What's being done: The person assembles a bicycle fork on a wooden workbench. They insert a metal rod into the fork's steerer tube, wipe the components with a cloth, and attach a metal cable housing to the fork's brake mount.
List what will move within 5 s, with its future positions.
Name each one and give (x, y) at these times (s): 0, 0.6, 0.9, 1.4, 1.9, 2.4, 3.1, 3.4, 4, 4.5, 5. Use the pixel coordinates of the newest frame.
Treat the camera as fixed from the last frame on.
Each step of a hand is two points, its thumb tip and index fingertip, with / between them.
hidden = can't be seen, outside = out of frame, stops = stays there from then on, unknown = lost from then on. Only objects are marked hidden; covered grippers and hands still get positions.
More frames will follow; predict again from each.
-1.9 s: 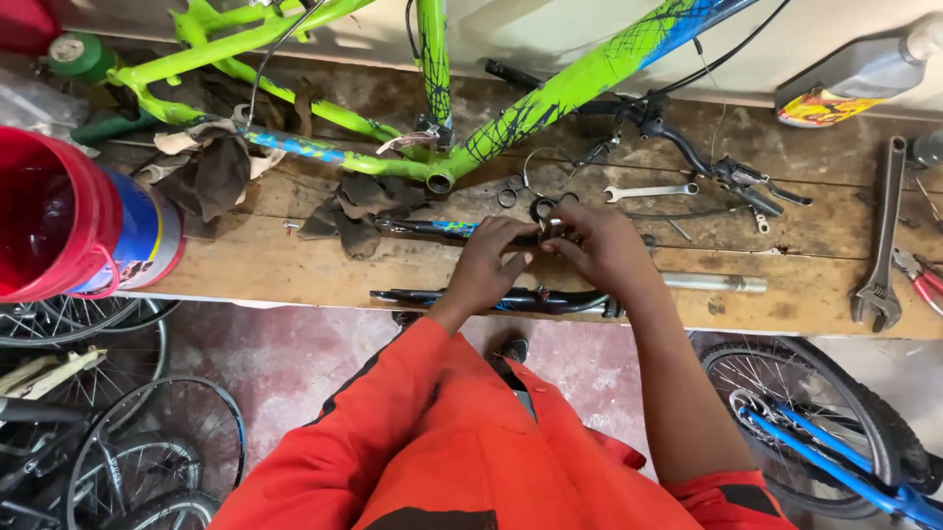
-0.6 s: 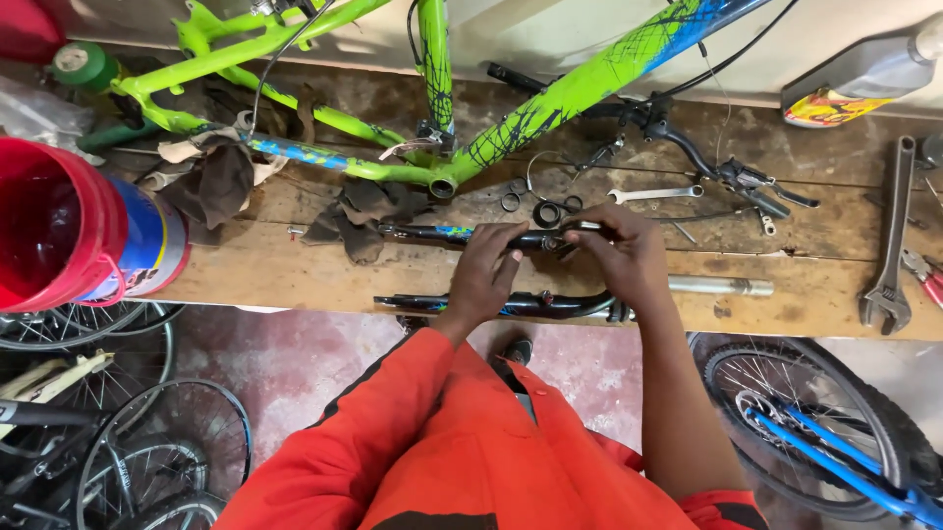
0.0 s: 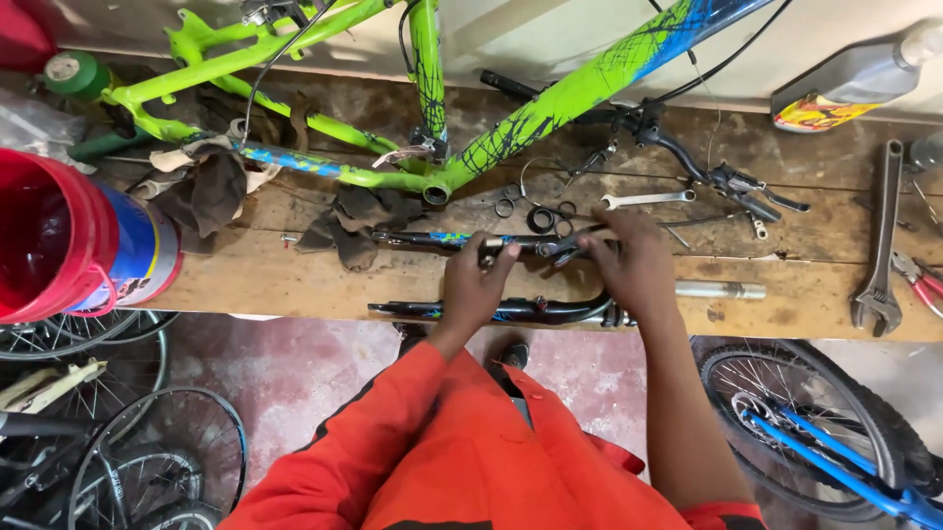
left hand: (517, 246)/(504, 255) (504, 263)/(517, 234) stops
right hand: (583, 240)/(594, 212) (568, 327)/(588, 228) (568, 334)/(598, 242) (565, 327)/(602, 246) (561, 324)/(602, 258) (555, 328)/(597, 252) (566, 328)/(589, 245) (563, 329)/(586, 231) (561, 331)/(588, 248) stops

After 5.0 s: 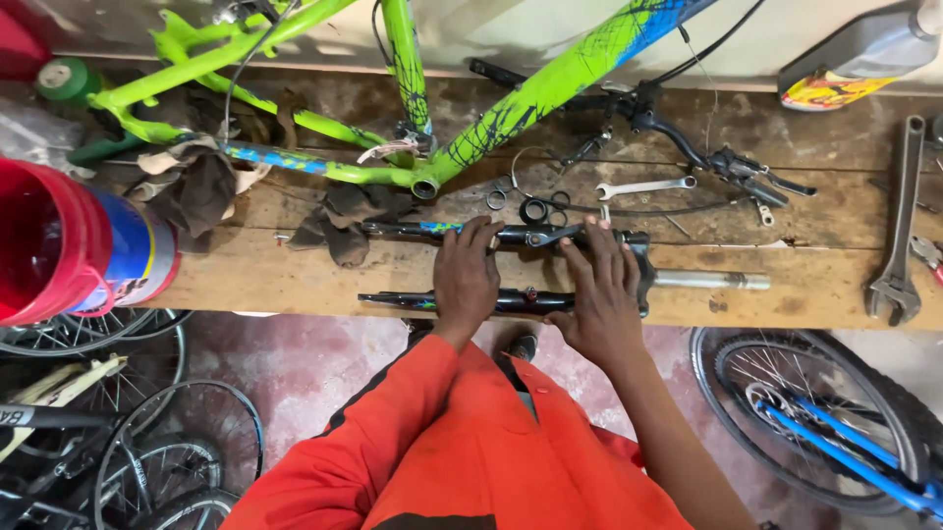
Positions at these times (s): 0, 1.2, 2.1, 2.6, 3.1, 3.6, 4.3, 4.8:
dark olive wiping cloth: (345, 218) (345, 218) (337, 211) (337, 221) (417, 246) (329, 210) (424, 240) (466, 213)
small black and silver multi-tool: hidden (354, 250) (306, 244) (278, 253) (347, 288) (248, 240) (365, 257) (424, 244)
left hand: (487, 255)/(502, 227) (377, 244)/(372, 234) (330, 236)/(322, 218) (308, 242)/(297, 239) (382, 296)/(380, 255) (294, 219)/(282, 214) (409, 244)/(397, 243) (466, 217)/(450, 223)
right hand: (545, 322)/(564, 242) (398, 273)/(399, 259) (336, 218)/(343, 220) (305, 233)/(318, 201) (415, 264)/(435, 263) (450, 270)/(458, 262) (417, 306)/(413, 294) (495, 303)/(485, 292)

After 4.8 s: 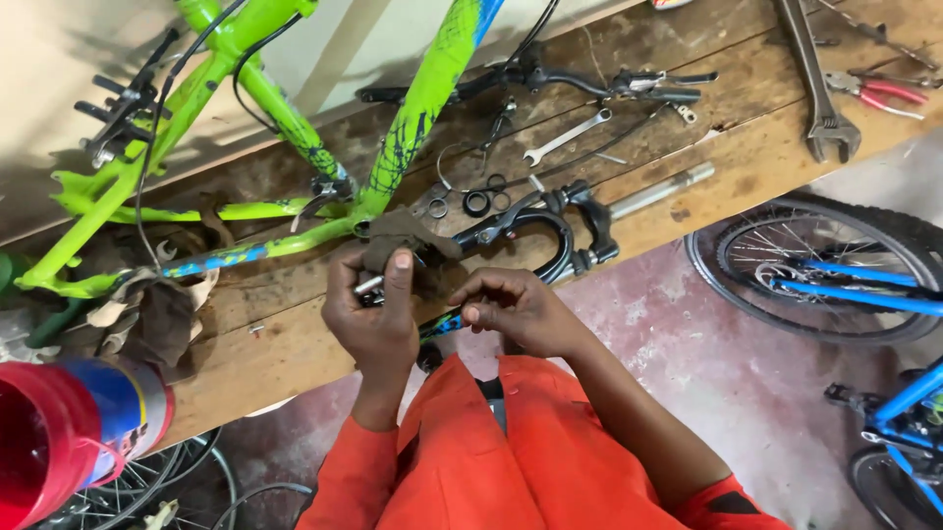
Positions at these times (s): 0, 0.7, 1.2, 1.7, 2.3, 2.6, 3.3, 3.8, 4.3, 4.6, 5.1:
dark olive wiping cloth: (405, 240) (675, 181) (770, 187) (723, 219) (630, 243) (625, 243) (613, 233) (616, 227) (629, 224) (626, 225) (623, 244)
small black and silver multi-tool: (370, 289) (632, 259) (575, 256) (406, 309) (371, 338) (346, 362) (348, 362) (345, 359) (345, 350) (347, 349) (338, 355)
left hand: (397, 248)/(386, 259) (661, 256)/(667, 231) (630, 247)/(617, 232) (425, 289)/(427, 289) (383, 315)/(377, 310) (364, 332)/(348, 344) (375, 345)/(370, 348) (371, 336)/(358, 343) (372, 328)/(358, 334) (374, 326)/(360, 332) (353, 325)/(351, 333)
right hand: (462, 311)/(451, 304) (692, 169)/(666, 145) (870, 162)/(778, 135) (730, 221)/(731, 185) (596, 231)/(626, 211) (586, 233)/(607, 220) (588, 240)/(612, 234) (595, 239)/(615, 233) (596, 220)/(632, 220) (592, 220)/(622, 225) (618, 215)/(629, 220)

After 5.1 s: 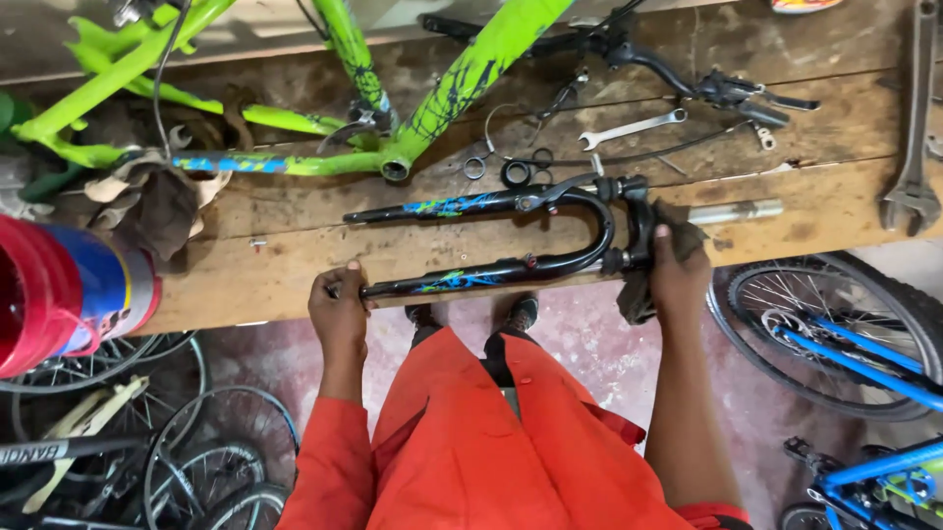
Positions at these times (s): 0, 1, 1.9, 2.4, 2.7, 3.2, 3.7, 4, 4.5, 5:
black bicycle suspension fork: (563, 231) (560, 233) (578, 262) (595, 313) (582, 286) (552, 225) (543, 232) (543, 218) (542, 228) (542, 228)
dark olive wiping cloth: (656, 258) (646, 271) (656, 282) (684, 329) (675, 297) (647, 232) (672, 245) (697, 240) (674, 160) (582, 121)
small black and silver multi-tool: (333, 290) (312, 307) (353, 319) (368, 343) (357, 328) (344, 296) (333, 294) (328, 297) (320, 302) (312, 306)
left hand: (355, 264)/(351, 271) (328, 282)/(336, 291) (380, 306)/(381, 307) (395, 333)/(389, 340) (385, 315)/(381, 321) (369, 282)/(369, 289) (359, 269)/(345, 282) (330, 270)/(331, 266) (336, 288)/(345, 292) (328, 283)/(330, 307)
right hand: (661, 226)/(668, 233) (656, 246)/(662, 255) (625, 266)/(641, 267) (654, 319)/(664, 320) (648, 286)/(660, 282) (620, 223)/(628, 230) (664, 230)/(669, 248) (722, 212)/(709, 226) (655, 115)/(694, 155) (547, 80)/(568, 70)

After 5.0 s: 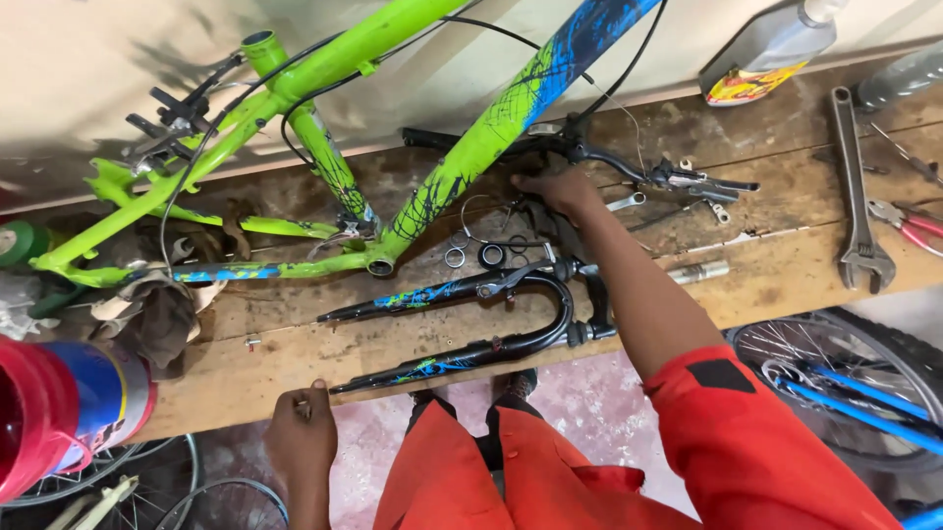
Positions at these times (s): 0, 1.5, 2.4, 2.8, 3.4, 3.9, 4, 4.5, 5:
dark olive wiping cloth: (548, 213) (693, 437) (655, 519) outside (664, 509) (665, 492) (663, 501) (598, 509) (527, 449)
black brake arm with cable: hidden (589, 330) (597, 406) (585, 424) (583, 392) (514, 366) (509, 360) (508, 358) (496, 342)
left hand: (317, 383)/(320, 404) (695, 402)/(697, 386) (613, 525)/(595, 522) outside/(567, 512) outside/(610, 465) (499, 468)/(576, 422) (475, 454)/(565, 410) (468, 414)/(551, 410) (463, 418)/(519, 381)
right hand: (512, 183)/(532, 171) (655, 404)/(668, 420) (650, 496)/(633, 506) (696, 490)/(669, 490) (680, 486)/(670, 461) (694, 484)/(676, 433) (675, 490)/(659, 437) (565, 497)/(585, 463) (509, 423)/(505, 408)

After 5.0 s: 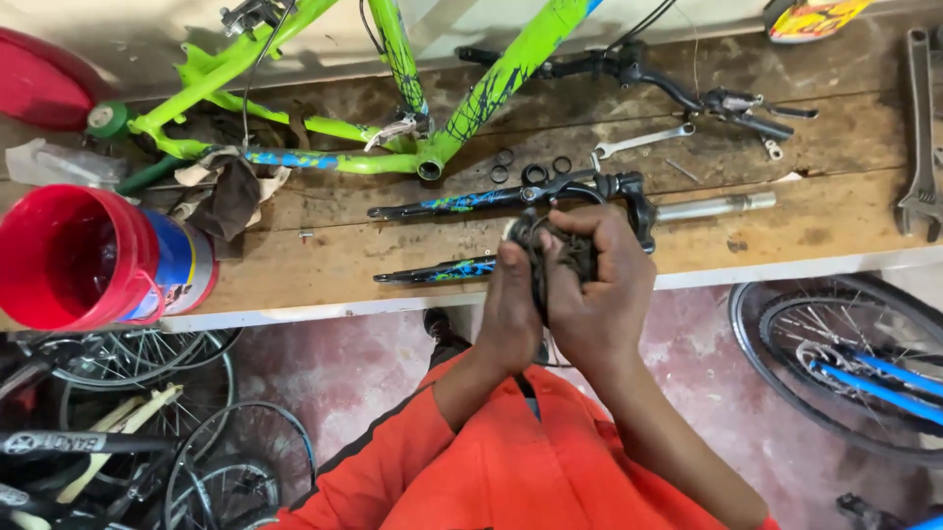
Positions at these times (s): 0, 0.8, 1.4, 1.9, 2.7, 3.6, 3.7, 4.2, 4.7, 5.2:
dark olive wiping cloth: (567, 258) (582, 267) (570, 275) (578, 251) (591, 248) (582, 235) (575, 233) (593, 277) (506, 277) (564, 231)
black brake arm with cable: (530, 258) (520, 258) (546, 249) (549, 247) (544, 247) (543, 269) (538, 265) (509, 253) (491, 248) (483, 255)
left hand: (508, 245)/(560, 232) (496, 234)/(545, 206) (524, 229)/(568, 216) (534, 213)/(569, 262) (523, 221)/(567, 263) (523, 248)/(555, 297) (516, 247)/(547, 293) (478, 229)/(532, 276) (446, 247)/(513, 264) (454, 236)/(500, 282)
right hand: (553, 235)/(551, 217) (571, 247)/(578, 231) (541, 255)/(548, 246) (555, 225)/(559, 220) (556, 237)/(563, 227) (552, 219)/(553, 211) (547, 219)/(545, 209) (557, 254)/(560, 235) (497, 272)/(489, 253) (560, 176)/(564, 172)

